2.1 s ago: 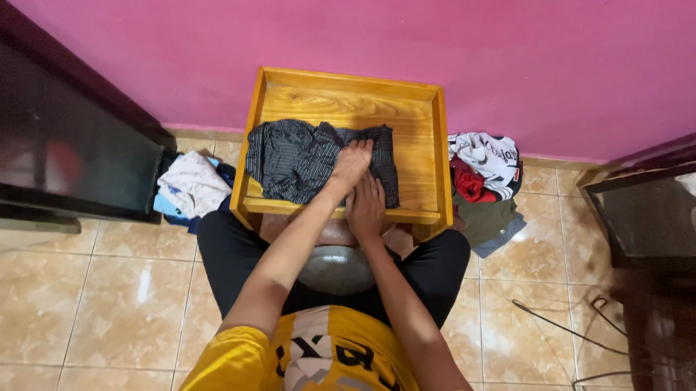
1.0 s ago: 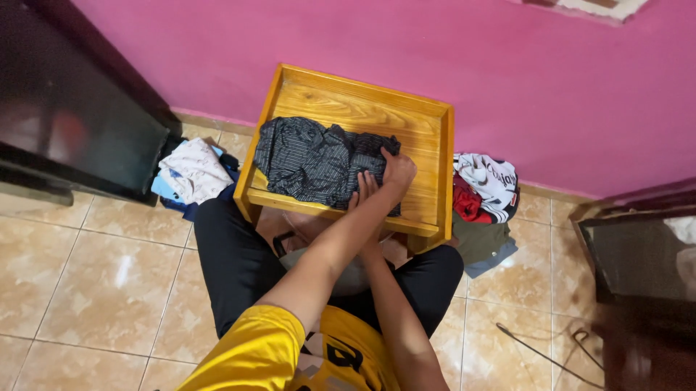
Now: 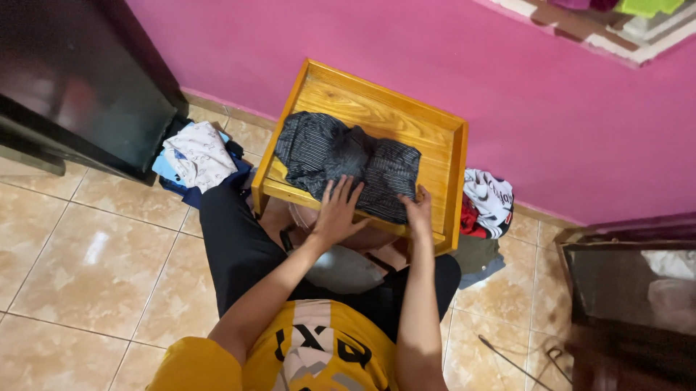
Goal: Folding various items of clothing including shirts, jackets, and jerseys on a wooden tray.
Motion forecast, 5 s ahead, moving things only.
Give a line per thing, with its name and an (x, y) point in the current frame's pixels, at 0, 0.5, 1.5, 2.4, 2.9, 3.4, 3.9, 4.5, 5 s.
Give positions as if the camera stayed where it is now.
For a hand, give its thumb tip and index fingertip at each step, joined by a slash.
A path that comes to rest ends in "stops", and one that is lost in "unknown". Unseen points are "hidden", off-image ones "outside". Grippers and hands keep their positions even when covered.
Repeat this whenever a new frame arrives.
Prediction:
dark pinstriped shirt: (348, 166) (327, 147) (361, 155) (359, 165) (360, 158) (360, 158) (358, 156) (355, 155) (354, 151)
left hand: (370, 221)/(362, 183) (329, 184)/(304, 168) (339, 171)/(346, 157) (358, 161)/(359, 159) (362, 161)/(361, 156) (362, 156)/(366, 150) (392, 157)/(393, 156) (390, 155)/(392, 162) (391, 151)/(393, 156)
right hand: (401, 194)/(423, 186) (324, 175)/(322, 164) (345, 182)/(344, 163) (361, 186)/(357, 174) (358, 185)/(357, 174) (358, 186)/(356, 176) (365, 196)/(375, 177) (358, 196)/(372, 178) (365, 194)/(384, 177)

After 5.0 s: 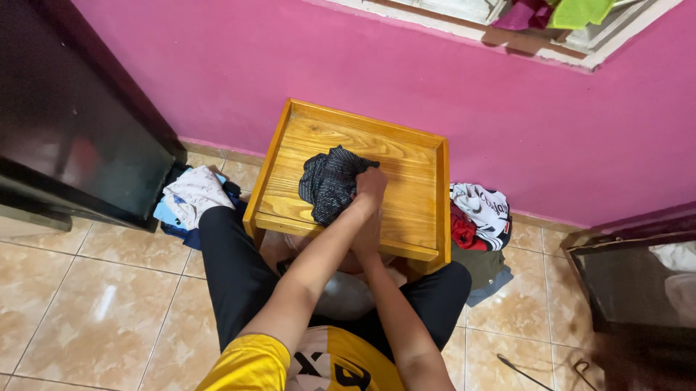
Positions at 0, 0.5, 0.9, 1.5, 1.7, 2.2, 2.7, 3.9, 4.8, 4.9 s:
left hand: (374, 180)/(377, 184) (376, 179)/(375, 177) (377, 173)/(373, 173) (380, 180)/(378, 180) (378, 186)/(377, 185) (370, 190)/(373, 191) (374, 193)/(373, 195) (321, 224)/(285, 185) (311, 206)/(312, 181) (314, 197)/(323, 176)
right hand: (351, 224)/(368, 205) (346, 220)/(369, 198) (347, 220)/(370, 200) (347, 213)/(365, 197) (355, 211)/(366, 198) (377, 216)/(383, 209) (380, 207)/(380, 202) (319, 211)/(325, 193) (327, 218)/(333, 198) (328, 218)/(333, 199)

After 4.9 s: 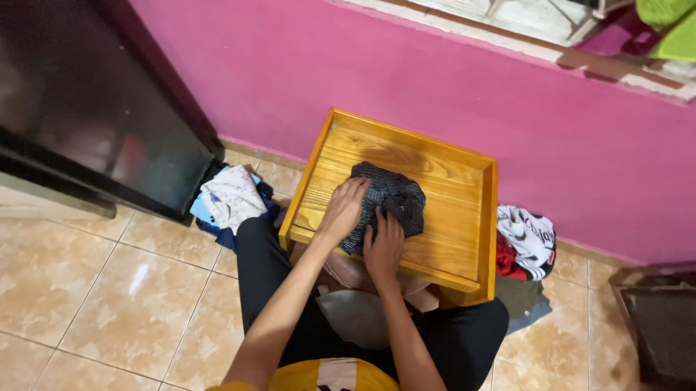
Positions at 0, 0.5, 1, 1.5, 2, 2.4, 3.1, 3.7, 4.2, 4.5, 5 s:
left hand: (357, 204)/(368, 184) (357, 196)/(360, 194) (358, 198)/(357, 195) (364, 195)/(362, 194) (383, 197)/(388, 194) (382, 197)/(388, 195) (386, 198)/(392, 196) (382, 199)/(390, 195) (381, 202)/(385, 198) (381, 202)/(384, 201) (362, 194)/(345, 185)
right hand: (369, 228)/(377, 209) (370, 227)/(376, 211) (369, 226)/(376, 211) (370, 225)/(377, 210) (372, 228)/(379, 219) (371, 227)/(377, 216) (372, 230)/(376, 218) (377, 229)/(386, 214) (378, 231)/(386, 216) (378, 229)/(385, 216) (411, 221)/(429, 219)

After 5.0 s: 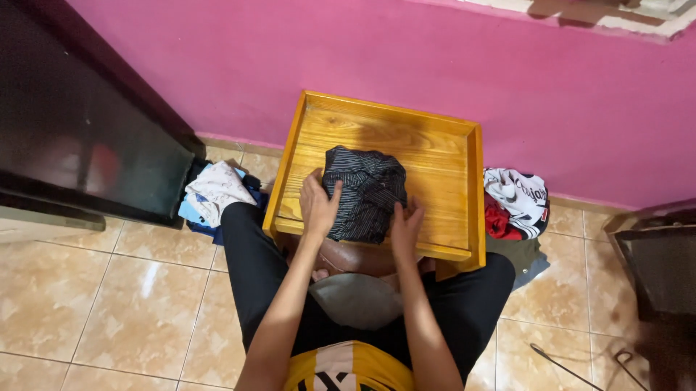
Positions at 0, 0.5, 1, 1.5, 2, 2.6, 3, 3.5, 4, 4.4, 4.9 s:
dark pinstriped shirt: (363, 193) (355, 190) (259, 150) (208, 178) stops
red and black jacket: (498, 219) (498, 219) (498, 219) (498, 219) (498, 219) (498, 219) (507, 229) (578, 235) (584, 219) (402, 186) (366, 190)
left hand: (341, 181)/(323, 173) (323, 187)/(316, 178) (175, 165)/(156, 171) (278, 157)/(279, 150) (478, 226)/(484, 220) (518, 239)/(516, 236) (521, 236)/(521, 236) (526, 234)/(527, 225) (482, 205)/(475, 192) (276, 170)/(261, 160) (295, 193)/(285, 182)
right hand: (395, 201)/(413, 196) (370, 199)/(379, 185) (237, 161)/(254, 122) (376, 182)/(374, 170) (518, 260)/(517, 257) (490, 233)/(490, 233) (515, 237)/(514, 235) (614, 245)/(610, 233) (674, 270)/(675, 245) (422, 214)/(408, 217) (464, 219)/(483, 215)

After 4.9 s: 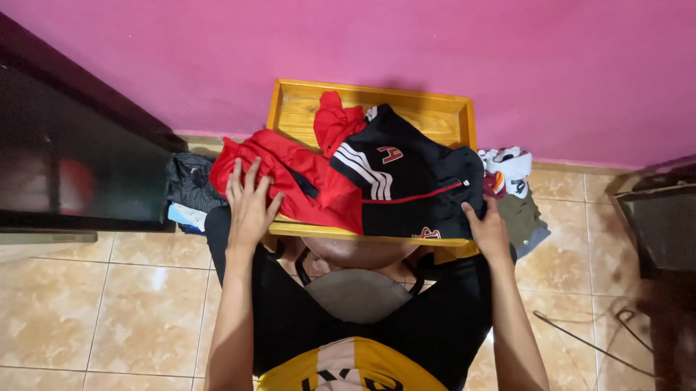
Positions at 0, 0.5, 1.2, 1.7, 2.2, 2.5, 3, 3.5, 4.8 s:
red and black jacket: (359, 182) (359, 186) (359, 196) (384, 185) (364, 205) (362, 205) (351, 122) (359, 172) (360, 176)
left hand: (282, 195)/(271, 184) (285, 209)/(282, 213) (268, 193)/(266, 182) (244, 198)/(242, 196) (276, 184)/(273, 166) (283, 182)/(282, 171) (278, 172)/(266, 143) (253, 248)/(249, 245) (251, 208)/(244, 204)
right hand: (465, 203)/(485, 197) (524, 175)/(540, 158) (406, 148)/(420, 136) (524, 204)/(563, 161) (429, 179)/(443, 157) (397, 176)/(402, 163) (428, 156)/(463, 131) (534, 227)/(525, 230) (618, 215)/(677, 178)

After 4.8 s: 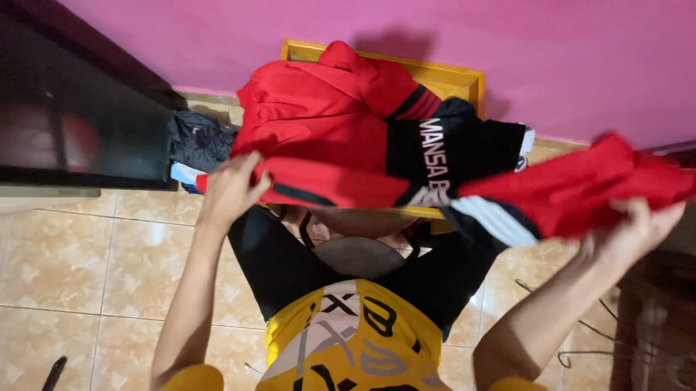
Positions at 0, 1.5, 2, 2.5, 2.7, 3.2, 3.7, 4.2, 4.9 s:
red and black jacket: (370, 147) (376, 145) (364, 143) (371, 144) (370, 145) (378, 150) (383, 161) (383, 165) (366, 162)
left hand: (262, 173)/(255, 169) (272, 162)/(260, 157) (245, 191)/(217, 185) (260, 120)/(264, 107) (274, 89)/(269, 61) (267, 132)/(265, 117) (339, 164)/(342, 149) (383, 127)/(376, 110) (241, 144)/(210, 135)
right hand: (613, 201)/(673, 169) (399, 213)/(406, 179) (451, 201)/(441, 171) (427, 116)/(432, 97) (402, 104)/(419, 88) (519, 140)/(527, 131) (476, 175)/(482, 158) (454, 204)/(461, 198) (426, 145)/(430, 127)

